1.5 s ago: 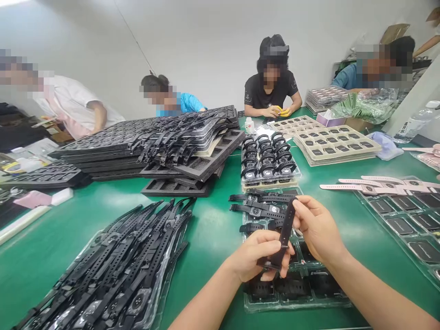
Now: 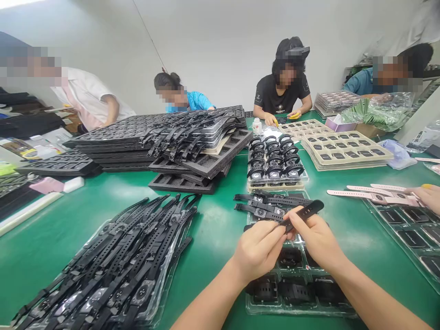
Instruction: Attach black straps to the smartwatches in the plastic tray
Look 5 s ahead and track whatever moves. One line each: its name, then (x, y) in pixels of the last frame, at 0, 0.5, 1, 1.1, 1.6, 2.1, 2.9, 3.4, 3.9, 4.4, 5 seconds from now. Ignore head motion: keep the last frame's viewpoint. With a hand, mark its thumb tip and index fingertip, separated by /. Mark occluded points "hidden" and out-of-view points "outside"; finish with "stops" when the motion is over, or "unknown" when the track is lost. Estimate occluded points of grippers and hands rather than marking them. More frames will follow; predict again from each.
black smartwatch with strap: (287, 227) (275, 234) (272, 228) (274, 228) (286, 228) (282, 229) (277, 229) (282, 228) (282, 228) (277, 231) (278, 231)
left hand: (280, 239)/(293, 231) (276, 228)/(284, 225) (271, 217)/(270, 223) (275, 222)/(272, 226) (284, 237)/(282, 221) (280, 235)/(281, 225) (277, 233)/(279, 223) (278, 232)/(280, 224) (277, 232)/(279, 221) (274, 229)/(275, 221) (277, 232)/(277, 223)
right hand: (288, 212)/(283, 222) (280, 239)/(266, 212) (279, 235)/(270, 212) (278, 237)/(270, 217) (284, 224)/(286, 222) (281, 227)/(282, 226) (286, 223)/(282, 202) (294, 220)/(285, 219) (293, 219)/(286, 223) (285, 224)/(279, 227) (283, 228)/(274, 230)

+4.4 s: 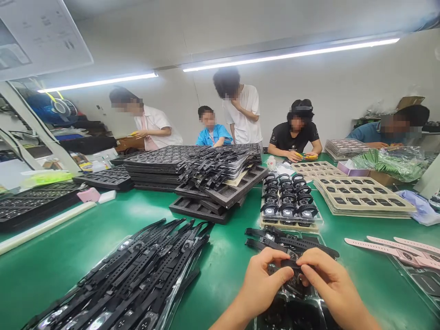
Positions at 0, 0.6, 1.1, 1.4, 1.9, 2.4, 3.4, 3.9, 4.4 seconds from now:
black smartwatch with strap: (293, 273) (293, 274) (291, 275) (291, 275) (293, 284) (297, 288) (331, 240) (316, 240) hidden
left hand: (290, 271)/(291, 261) (293, 275)/(293, 264) (296, 280)/(295, 265) (295, 277)/(295, 264) (299, 281)/(300, 276) (299, 292)/(298, 295) (275, 257)/(282, 257) outside unknown
right hand: (301, 266)/(295, 269) (299, 270)/(290, 271) (299, 272)/(290, 274) (298, 273)/(290, 271) (293, 283)/(284, 264) (292, 302)/(287, 277) (326, 233)/(323, 228) (311, 238)/(306, 234) (298, 255)/(303, 254)

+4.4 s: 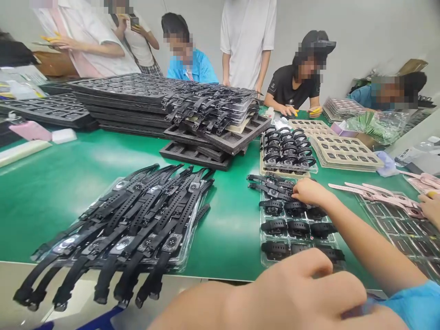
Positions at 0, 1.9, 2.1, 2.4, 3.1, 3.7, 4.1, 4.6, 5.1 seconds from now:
black smartwatch with strap: (291, 191) (294, 201) (295, 209) (297, 208) (300, 207) (300, 206) (301, 205) (302, 203) (297, 199)
left hand: (354, 303)/outside (296, 209)/(292, 200) (302, 218)/(294, 206) (304, 216)/(302, 207) (302, 209)/(303, 201) (301, 213)/(302, 204) (299, 210)/(303, 202) (300, 211)/(304, 200) (299, 187)/(290, 182)

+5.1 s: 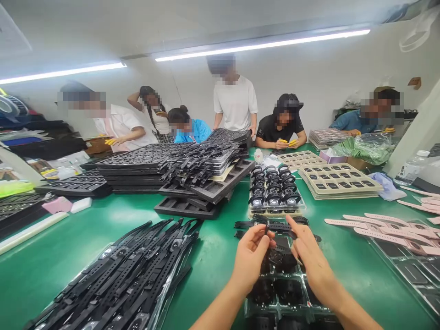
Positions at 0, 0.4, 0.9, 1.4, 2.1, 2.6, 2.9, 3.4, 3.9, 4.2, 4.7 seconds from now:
black smartwatch with strap: (275, 251) (275, 254) (275, 256) (274, 252) (273, 253) (282, 266) (284, 272) (292, 284) (285, 262) (279, 255) (281, 252)
left hand: (270, 237)/(267, 230) (265, 242)/(265, 233) (272, 251)/(276, 242) (270, 245)/(270, 240) (274, 249)/(271, 241) (280, 268)/(283, 270) (284, 268)/(287, 278) (295, 274)/(307, 298) (289, 266)/(293, 272) (278, 264)/(278, 248) (276, 264)/(283, 257)
right hand: (297, 241)/(286, 222) (283, 249)/(280, 245) (279, 257)/(279, 254) (273, 254)/(271, 249) (276, 251)/(270, 249) (279, 256)/(270, 254) (278, 268)/(274, 271) (294, 228)/(290, 233) (288, 238)/(283, 231) (281, 246)/(277, 251) (281, 244)/(286, 264)

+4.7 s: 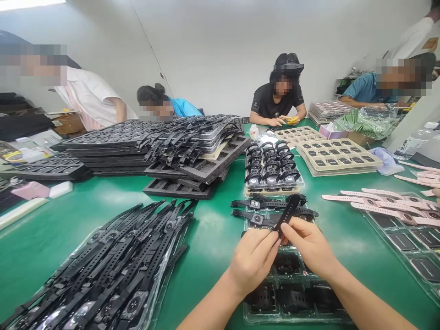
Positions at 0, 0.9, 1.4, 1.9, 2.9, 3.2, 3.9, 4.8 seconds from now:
black smartwatch with strap: (280, 231) (270, 235) (277, 239) (279, 234) (283, 239) (281, 238) (279, 236) (277, 238)
left hand: (275, 243)/(282, 237) (266, 229)/(263, 222) (280, 252)/(276, 232) (276, 246)/(278, 228) (280, 243)/(279, 230) (279, 242)/(278, 229) (275, 239)/(273, 228) (276, 241)/(278, 231)
right hand: (281, 224)/(284, 242) (276, 244)/(266, 222) (276, 241)/(277, 240) (279, 231)/(280, 232) (293, 225)/(284, 228) (290, 226)/(282, 232) (282, 229)/(281, 232) (281, 230)/(278, 239)

